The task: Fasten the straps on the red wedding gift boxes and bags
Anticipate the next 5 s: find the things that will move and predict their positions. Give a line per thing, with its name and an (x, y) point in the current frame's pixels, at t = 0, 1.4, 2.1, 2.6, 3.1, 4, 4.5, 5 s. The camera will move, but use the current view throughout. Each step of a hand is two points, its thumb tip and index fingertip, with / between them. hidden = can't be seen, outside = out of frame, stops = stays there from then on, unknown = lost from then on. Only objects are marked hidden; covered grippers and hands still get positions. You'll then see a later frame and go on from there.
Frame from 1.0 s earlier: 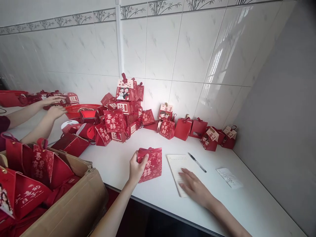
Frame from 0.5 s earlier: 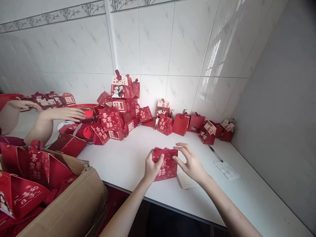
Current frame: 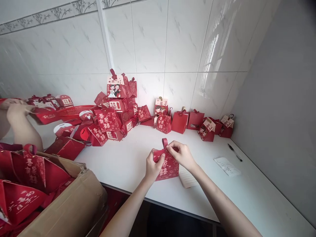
black pen: (235, 153) (211, 159) stops
left hand: (163, 154)/(160, 157) (167, 146)/(161, 147) (166, 150)/(171, 145) (169, 149)/(170, 146) (168, 149)/(173, 148) (168, 153)/(173, 147) (167, 153)/(173, 147) (167, 153)/(171, 145)
right hand: (166, 146)/(167, 152) (216, 166)/(214, 165) (170, 154)/(170, 150) (172, 155)/(171, 151) (173, 156)/(171, 150) (174, 154)/(171, 151) stops

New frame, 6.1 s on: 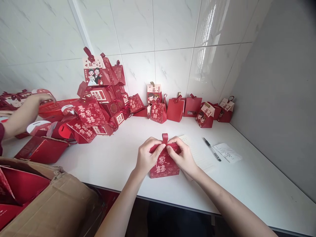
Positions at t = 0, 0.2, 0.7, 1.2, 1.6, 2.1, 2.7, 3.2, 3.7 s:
left hand: (163, 144)/(162, 149) (163, 144)/(162, 148) (162, 146)/(162, 149) (160, 147)/(161, 147) (160, 146)/(162, 148) (161, 147)/(161, 149) (161, 148)/(161, 151) (161, 148)/(161, 151) (158, 155)/(150, 137)
right hand: (168, 146)/(168, 147) (168, 146)/(167, 146) (168, 146)/(167, 148) (168, 147)/(167, 149) (168, 146)/(165, 148) (168, 147)/(166, 149) (169, 148)/(167, 150) (169, 148)/(167, 150) (171, 149)/(173, 131)

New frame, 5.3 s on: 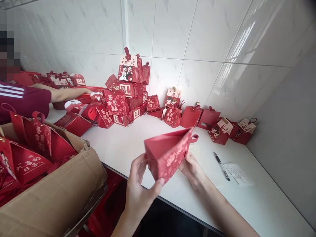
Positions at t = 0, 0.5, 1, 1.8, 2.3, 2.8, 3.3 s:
red floral wedding gift box with strap: (168, 155) (161, 161) (177, 171) (172, 192) (175, 183) (161, 171) (138, 179)
left hand: (160, 176)/(148, 155) (148, 160)/(140, 154) (160, 185)/(154, 178) (156, 229)/(154, 181) (153, 184)/(168, 185) (145, 175)/(166, 183) (149, 192)/(164, 179)
right hand: (185, 153)/(175, 151) (179, 152)/(187, 166) (182, 146)/(179, 157) (189, 157)/(194, 171) (179, 149)/(183, 160) (166, 157)/(170, 167) (162, 165)/(167, 172)

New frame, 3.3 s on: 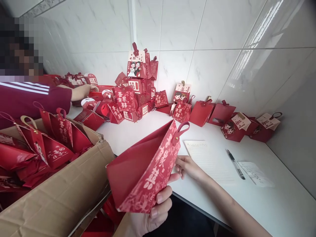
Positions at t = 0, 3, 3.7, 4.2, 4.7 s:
red floral wedding gift box with strap: (147, 170) (184, 180) (184, 180) (168, 178) (146, 189)
left hand: (158, 182)/(172, 171) (162, 190)/(163, 161) (162, 192)/(161, 163) (149, 190)/(148, 164) (123, 202)/(132, 170)

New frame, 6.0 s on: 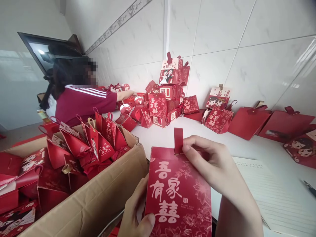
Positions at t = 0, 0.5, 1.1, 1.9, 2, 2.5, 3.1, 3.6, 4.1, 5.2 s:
red floral wedding gift box with strap: (179, 194) (183, 198) (180, 201) (179, 199) (180, 199) (183, 201) (188, 204) (186, 201) (184, 199) (147, 165)
left hand: (156, 208)/(154, 175) (161, 213)/(157, 176) (156, 216)/(153, 177) (156, 214)/(154, 176) (157, 212)/(154, 176) (158, 212)/(155, 177) (164, 219)/(159, 178) (161, 218)/(156, 179) (161, 215)/(158, 178) (152, 180)/(167, 172)
right hand: (181, 146)/(181, 156) (186, 146)/(187, 157) (185, 154)/(187, 162) (183, 153)/(178, 149) (185, 150)/(179, 143) (187, 143)/(191, 141) (191, 142)/(196, 142) (187, 141)/(187, 138) (185, 139)/(189, 138) (182, 156)/(184, 153)

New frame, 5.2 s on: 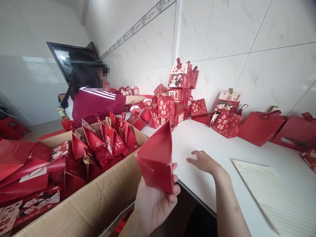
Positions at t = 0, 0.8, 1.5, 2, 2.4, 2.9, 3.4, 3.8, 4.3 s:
red floral wedding gift box with strap: (158, 159) (177, 153) (187, 163) (194, 183) (201, 189) (160, 154) (159, 147) (137, 134) (186, 156)
left hand: (163, 172)/(175, 166) (172, 169)/(166, 153) (185, 189)/(166, 163) (182, 194)/(170, 169) (185, 200)/(175, 174) (156, 165)/(166, 163) (147, 155)/(160, 155) (142, 150)/(127, 134) (186, 181)/(174, 144)

